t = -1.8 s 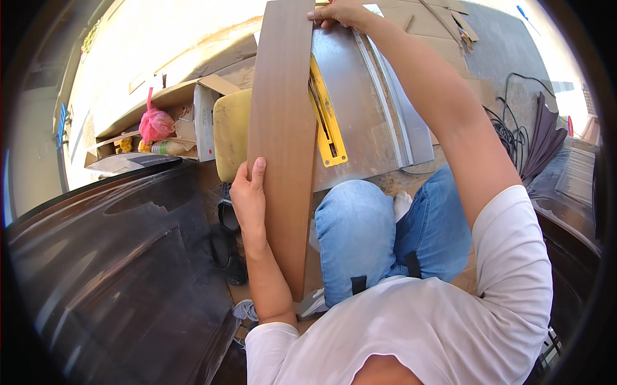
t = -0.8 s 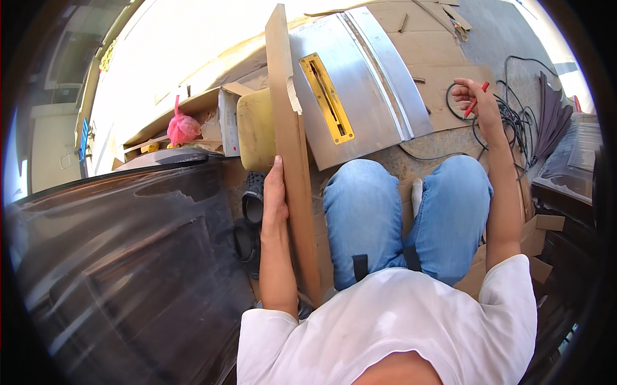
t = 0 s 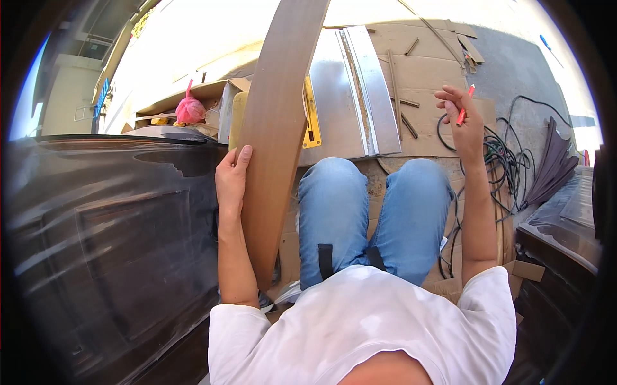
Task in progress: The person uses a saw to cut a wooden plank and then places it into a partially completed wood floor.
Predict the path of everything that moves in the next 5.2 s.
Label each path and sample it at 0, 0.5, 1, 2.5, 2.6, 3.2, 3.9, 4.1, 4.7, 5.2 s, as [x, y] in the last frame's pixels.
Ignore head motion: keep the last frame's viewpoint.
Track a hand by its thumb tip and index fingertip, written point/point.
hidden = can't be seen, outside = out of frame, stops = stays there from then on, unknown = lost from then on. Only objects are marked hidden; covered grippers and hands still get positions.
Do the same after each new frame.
notched brown wooden plank: [274, 125] [359, 98] [271, 82] [145, 35] [261, 97] [445, 308] outside outside outside outside
red pencil: [466, 105] [489, 65] [482, 42] hidden hidden hidden hidden hidden hidden hidden
left hand: [247, 144]/[253, 153] [317, 64]/[274, 67] [229, 83]/[217, 114] [88, 21]/[109, 70] [182, 53]/[186, 101] [456, 301]/[402, 296] outside outside outside unknown
right hand: [448, 99]/[442, 88] [469, 75]/[470, 53] [468, 33]/[467, 28] [491, 351]/[477, 358] outside outside outside outside outside outside

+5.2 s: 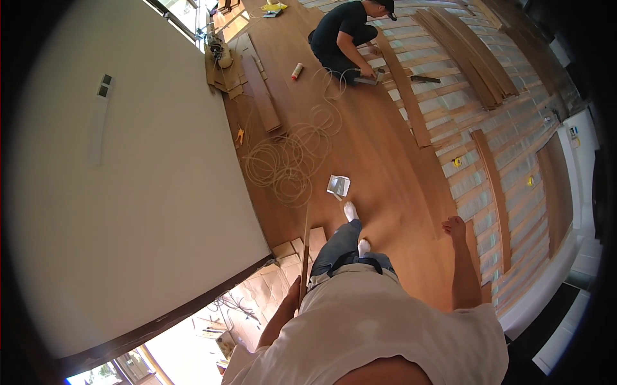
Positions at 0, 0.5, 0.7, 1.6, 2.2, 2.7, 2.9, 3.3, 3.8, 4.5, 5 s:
notched brown wooden plank: [305, 265] [294, 196] [289, 163] [247, 88] [227, 39] [246, 25] [243, 16] [245, 1] outside outside outside
left hand: [299, 269]/[304, 283] [296, 199]/[304, 207] [293, 166]/[301, 172] [239, 92]/[240, 100] [239, 33]/[234, 40] [246, 18]/[240, 24] [250, 9]/[244, 14] outside outside outside outside/[240, 1]
right hand: [451, 215]/[450, 219] [424, 210]/[423, 214] [427, 174]/[426, 181] [355, 87]/[356, 90] [293, 47]/[294, 49] [282, 29]/[284, 32] [281, 19]/[283, 22] outside outside [298, 3]/[296, 3] outside

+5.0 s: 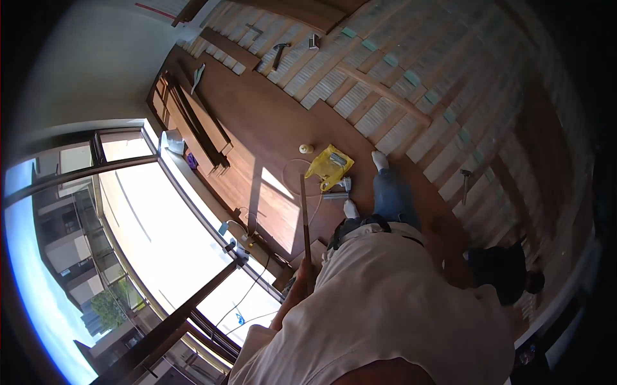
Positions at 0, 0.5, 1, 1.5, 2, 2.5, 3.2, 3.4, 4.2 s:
notched brown wooden plank: [307, 241] [301, 205] [296, 169] [195, 131] [105, 144] [113, 100] [145, 57] [151, 51] [192, 57]
red pencil: hidden hidden hidden hidden hidden hidden [163, 41] [173, 44] [201, 55]
left hand: [312, 259]/[311, 261] [341, 230]/[351, 236] [300, 190]/[316, 195] [189, 140]/[203, 141] [101, 146]/[106, 149] [116, 99]/[117, 99] [147, 61]/[151, 61] [154, 54]/[158, 55] [189, 58]/[191, 60]
right hand: [433, 224]/[437, 224] [435, 107]/[437, 108] [382, 100]/[387, 102] [307, 55]/[309, 53] [221, 44]/[226, 46] [181, 61]/[185, 63] [153, 59]/[163, 43] [156, 55]/[165, 39] [194, 66]/[200, 54]

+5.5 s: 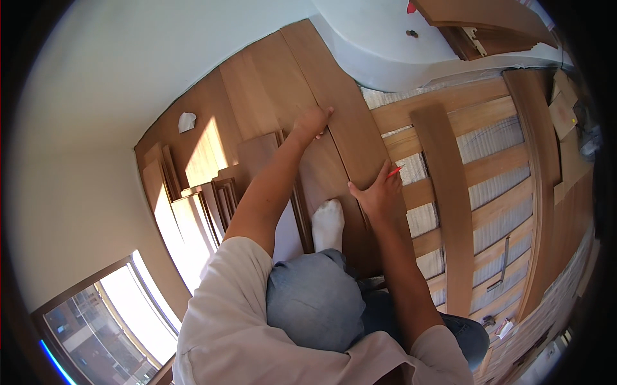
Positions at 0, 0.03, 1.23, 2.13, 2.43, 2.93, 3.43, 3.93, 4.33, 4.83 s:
notched brown wooden plank: [349, 120] [350, 119] [351, 141] [343, 118] [342, 115] [347, 114] [344, 109] [346, 107] [348, 116] [340, 116]
red pencil: [393, 172] [395, 172] [388, 173] [389, 181] [390, 182] [394, 183] [395, 149] [395, 146] [388, 147] [384, 147]
left hand: [333, 107]/[324, 128] [332, 108]/[323, 128] [325, 105]/[312, 117] [327, 118]/[322, 99] [326, 121]/[325, 102] [327, 124]/[327, 105] [330, 122]/[329, 105] [331, 124]/[331, 107] [326, 124]/[327, 105] [369, 143]/[379, 128]
right hand: [355, 182]/[391, 158] [355, 182]/[391, 158] [348, 184]/[387, 161] [350, 187]/[385, 166] [350, 190]/[383, 168] [358, 188]/[386, 169] [360, 168]/[390, 146] [363, 170]/[392, 146] [355, 174]/[388, 145] [350, 172]/[384, 144]

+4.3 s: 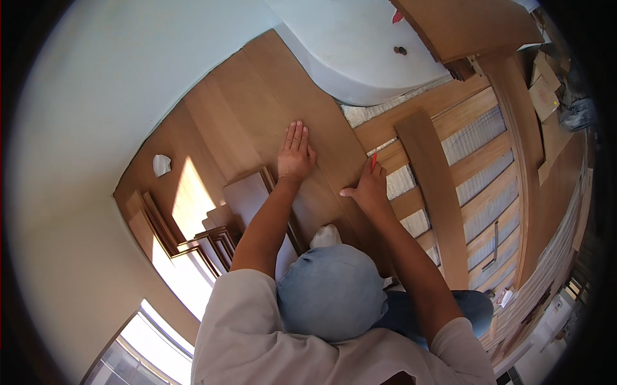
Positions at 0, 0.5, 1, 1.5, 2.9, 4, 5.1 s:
red pencil: [373, 161] [369, 162] [392, 196] [388, 198] [392, 189] stops
left hand: [307, 147]/[305, 127] [353, 161]/[363, 145] [354, 171]/[365, 153] [358, 179]/[370, 160] stops
right hand: [343, 193]/[372, 158] [338, 192]/[368, 159] [364, 201]/[382, 185] [368, 202]/[380, 188] [369, 191]/[386, 175] [367, 195]/[379, 177] [366, 194]/[379, 177]

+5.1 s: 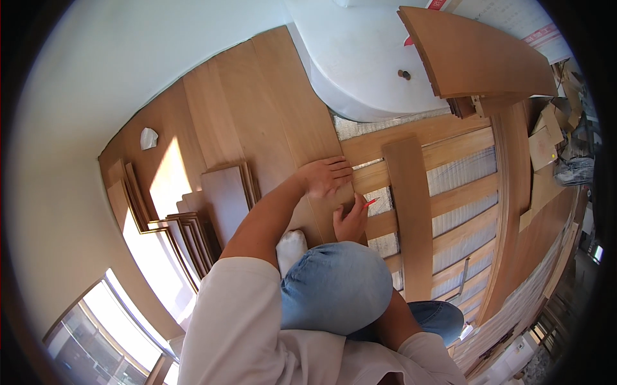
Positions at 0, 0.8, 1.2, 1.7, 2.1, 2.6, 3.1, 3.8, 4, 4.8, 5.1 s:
notched brown wooden plank: [314, 137] [314, 139] [315, 135] [311, 132] [308, 148] [313, 156] [317, 155] [317, 136] stops
red pencil: [370, 203] [372, 200] [374, 200] [374, 198] [374, 198] [374, 197] [375, 201] [381, 199] [385, 198] [388, 182] [374, 169]
left hand: [335, 189]/[352, 177] [335, 179]/[352, 170] [338, 179]/[354, 170] [335, 173]/[347, 162] [287, 132]/[281, 130] [289, 122]/[289, 120] [300, 129]/[295, 138] [303, 135]/[289, 142] [308, 134]/[292, 143] [295, 128]/[290, 139] [292, 128]/[288, 138]
right hand: [341, 206]/[358, 192] [343, 199]/[359, 194] [346, 197]/[361, 193] [347, 196]/[361, 194] [343, 198]/[356, 196] [346, 195]/[359, 192] [348, 199]/[360, 196] [352, 200]/[363, 196] [356, 199]/[365, 196] [361, 183]/[368, 178] [349, 170]/[357, 165]

